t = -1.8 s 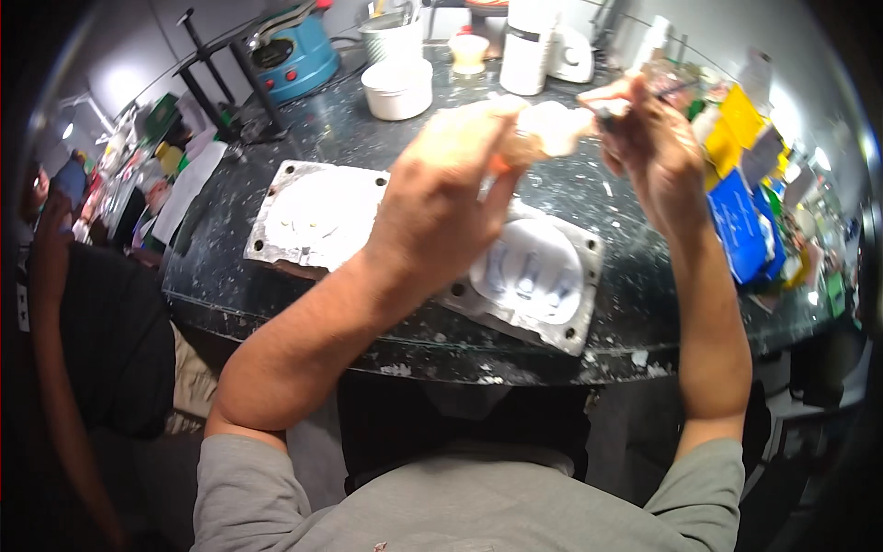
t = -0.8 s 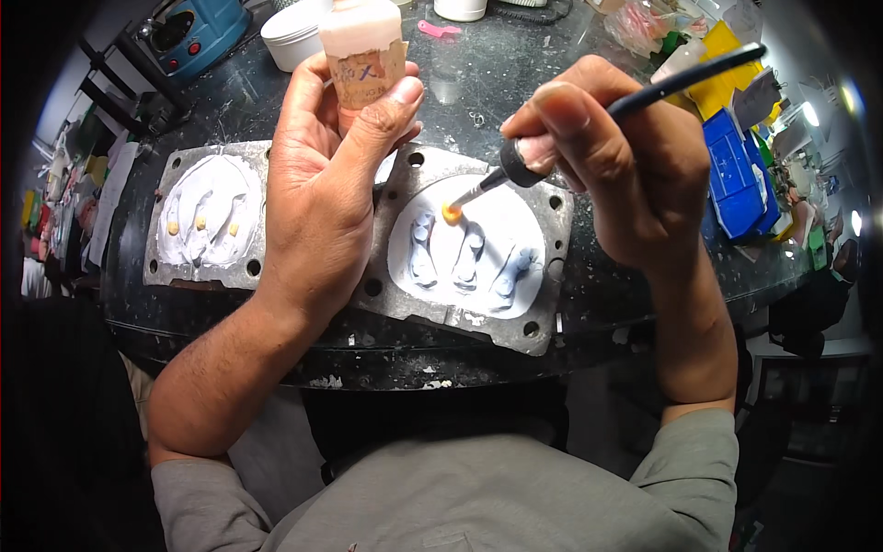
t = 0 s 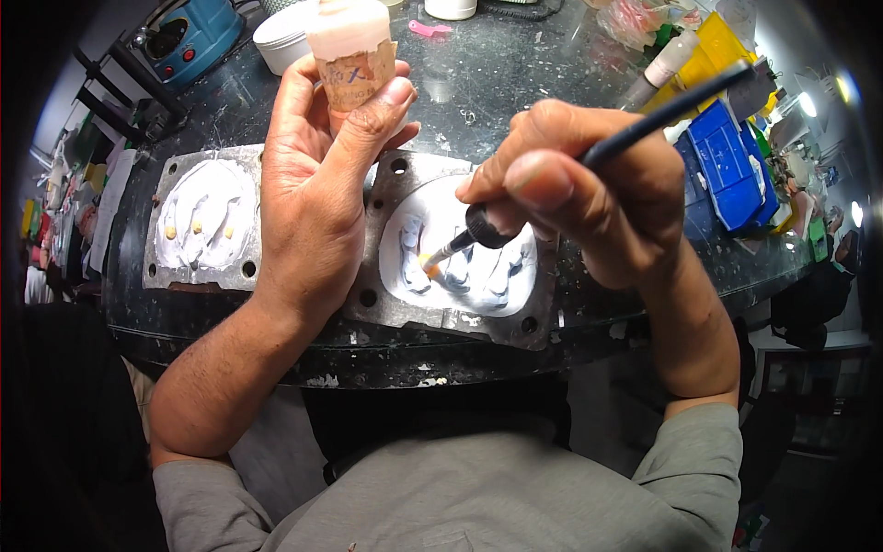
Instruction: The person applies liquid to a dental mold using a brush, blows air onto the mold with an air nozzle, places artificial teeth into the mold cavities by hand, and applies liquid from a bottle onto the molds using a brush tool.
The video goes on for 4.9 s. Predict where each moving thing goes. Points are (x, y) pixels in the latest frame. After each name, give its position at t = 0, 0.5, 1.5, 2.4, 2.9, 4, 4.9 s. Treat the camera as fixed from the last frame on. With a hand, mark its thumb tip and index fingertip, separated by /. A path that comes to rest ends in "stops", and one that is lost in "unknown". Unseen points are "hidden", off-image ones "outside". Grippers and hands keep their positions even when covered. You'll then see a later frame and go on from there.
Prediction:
small plastic bottle of orange liquid: (353, 58) (357, 59) (341, 47) (406, 105) stops
black-handled brush: (566, 172) (564, 128) (369, 113) (614, 48) (627, 32) outside (386, 20)
metal flask half with plaster and yellow teeth: (207, 218) (207, 218) (207, 218) (230, 197) (111, 124) (66, 201) (54, 218)
left hand: (395, 84)/(376, 50) (406, 89)/(386, 56) (358, 78)/(371, 48) (277, 217)/(199, 122) unknown
right hand: (563, 199)/(479, 189) (568, 119)/(497, 130) (320, 182)/(319, 139) (655, 10)/(588, 27) (661, 2)/(601, 15) outside (356, 24)/(388, 30)

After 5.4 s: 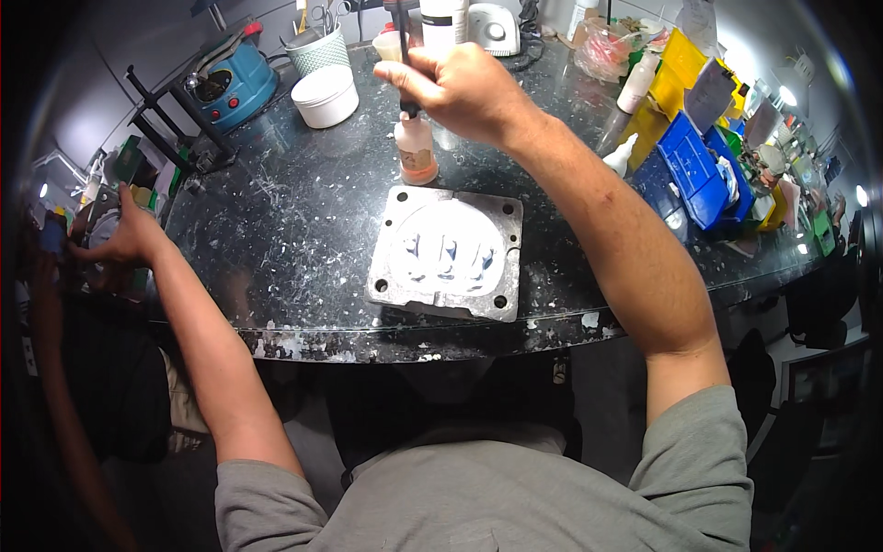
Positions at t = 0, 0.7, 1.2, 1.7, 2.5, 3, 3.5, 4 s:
black-handled brush: (407, 76) (413, 74) (441, 74) (436, 77) (469, 53) (420, 139) (396, 169) (518, 171)
metal flask half with plaster and yellow teeth: (102, 221) (99, 186) hidden hidden hidden hidden hidden hidden
left hand: (125, 176)/(73, 239) (155, 137)/(87, 209) (412, 132)/(351, 50) (423, 217)/(397, 95) (427, 170)/(427, 129) (412, 215)/(394, 210) (410, 214)/(411, 202) (414, 216)/(402, 214)
right hand: (382, 78)/(406, 88) (396, 88)/(411, 91) (420, 76)/(422, 84) (417, 72)/(410, 70) (460, 12)/(456, 32) (394, 163)/(393, 157) (368, 189)/(374, 181) (483, 167)/(475, 167)

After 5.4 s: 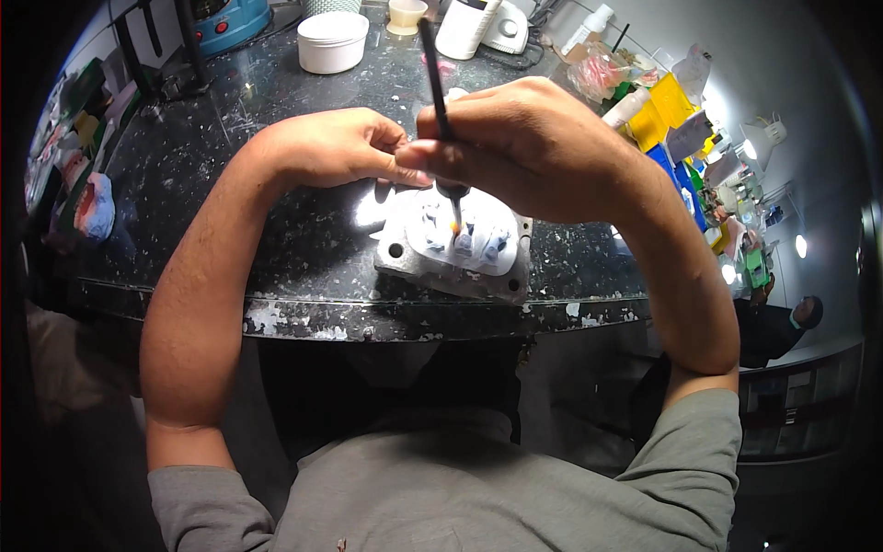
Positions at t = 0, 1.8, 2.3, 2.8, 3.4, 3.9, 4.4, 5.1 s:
black-handled brush: (441, 127) (583, 230) (579, 249) (579, 203) (542, 174) (519, 158) (505, 165) (523, 151)
left hand: (425, 179)/(394, 178) (418, 178)/(390, 180) (404, 180)/(388, 177) (425, 178)/(396, 181) (424, 183)/(393, 182) (423, 183)/(395, 181) (431, 189)/(398, 173) (429, 187)/(395, 178)
right hand: (419, 166)/(413, 152) (577, 221)/(540, 212) (565, 247)/(543, 227) (557, 196)/(530, 187) (513, 167)/(486, 168) (484, 167)/(462, 174) (470, 167)/(467, 180) (496, 139)/(473, 151)

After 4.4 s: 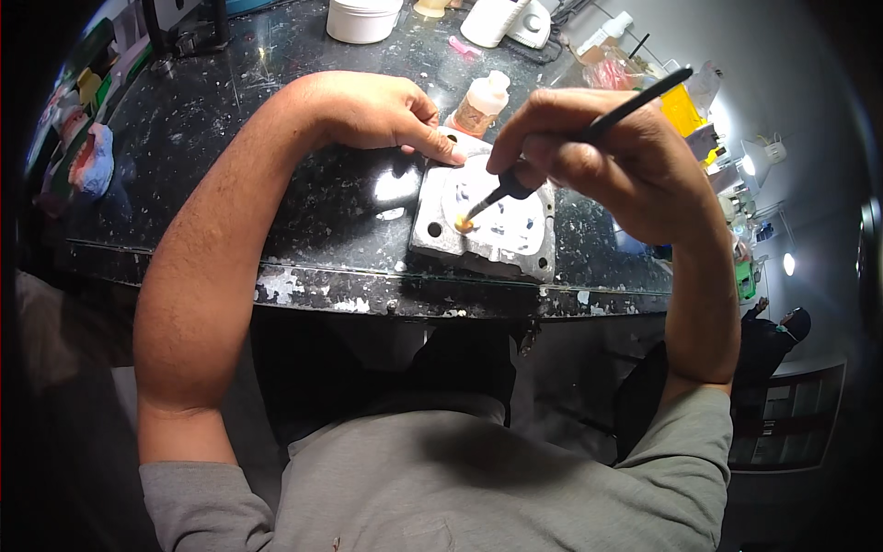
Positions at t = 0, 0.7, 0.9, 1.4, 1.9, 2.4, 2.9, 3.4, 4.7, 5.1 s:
small plastic bottle of orange liquid: (479, 106) (479, 106) (479, 106) (479, 106) (480, 69) (474, 66) (472, 78) (475, 89) (487, 102) (484, 100)
black-handled brush: (566, 146) (568, 138) (573, 117) (630, 53) (583, 63) (594, 93) (631, 186) (635, 215) (571, 101) (639, 128)
left hand: (460, 167)/(419, 150) (456, 166)/(418, 154) (457, 162)/(419, 154) (454, 118)/(419, 105) (467, 95)/(490, 48) (461, 95)/(472, 42) (455, 101)/(464, 62) (459, 116)/(463, 73) (476, 122)/(495, 72) (476, 123)/(484, 73)
right hand: (550, 140)/(516, 157) (547, 123)/(518, 131) (535, 116)/(525, 124) (626, 24)/(592, 40) (577, 55)/(551, 69) (619, 85)/(580, 86) (625, 170)/(599, 191) (602, 216)/(592, 210) (563, 97)/(534, 87) (644, 109)/(604, 118)

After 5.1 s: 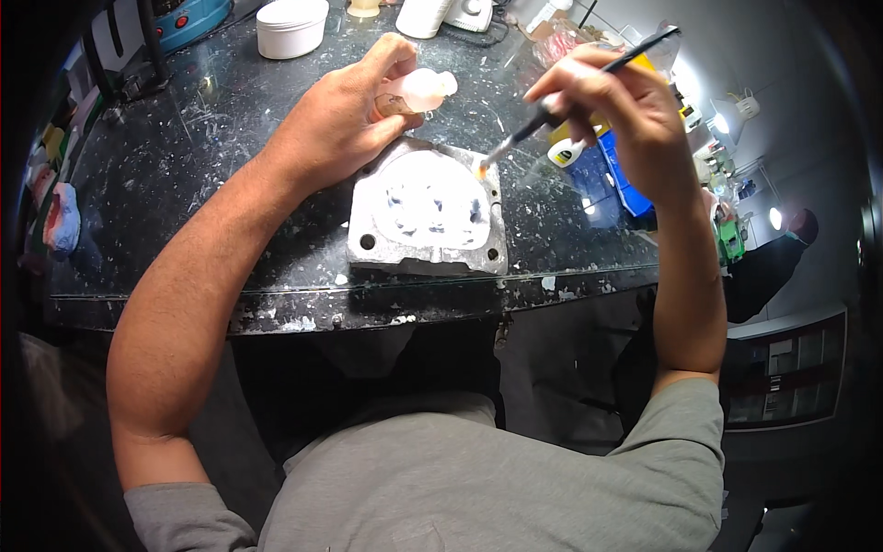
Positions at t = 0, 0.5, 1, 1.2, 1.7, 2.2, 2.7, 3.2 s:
small plastic bottle of orange liquid: (413, 94) (413, 93) (412, 90) (412, 89) (410, 88) (405, 87) (386, 88) (392, 91)
black-handled brush: (577, 94) (510, 91) (468, 110) (478, 122) (522, 143) (586, 186) (571, 267) (603, 227)
left hand: (410, 118)/(410, 65) (414, 116)/(413, 61) (415, 113)/(405, 67) (411, 114)/(401, 67) (407, 111)/(398, 68) (404, 114)/(392, 71) (380, 117)/(378, 70) (388, 120)/(384, 73)
right hand: (577, 72)/(537, 89) (469, 108)/(487, 121) (435, 138)/(432, 133) (440, 150)/(439, 144) (488, 161)/(464, 147) (581, 173)/(546, 189) (537, 256)/(529, 227) (564, 224)/(550, 202)

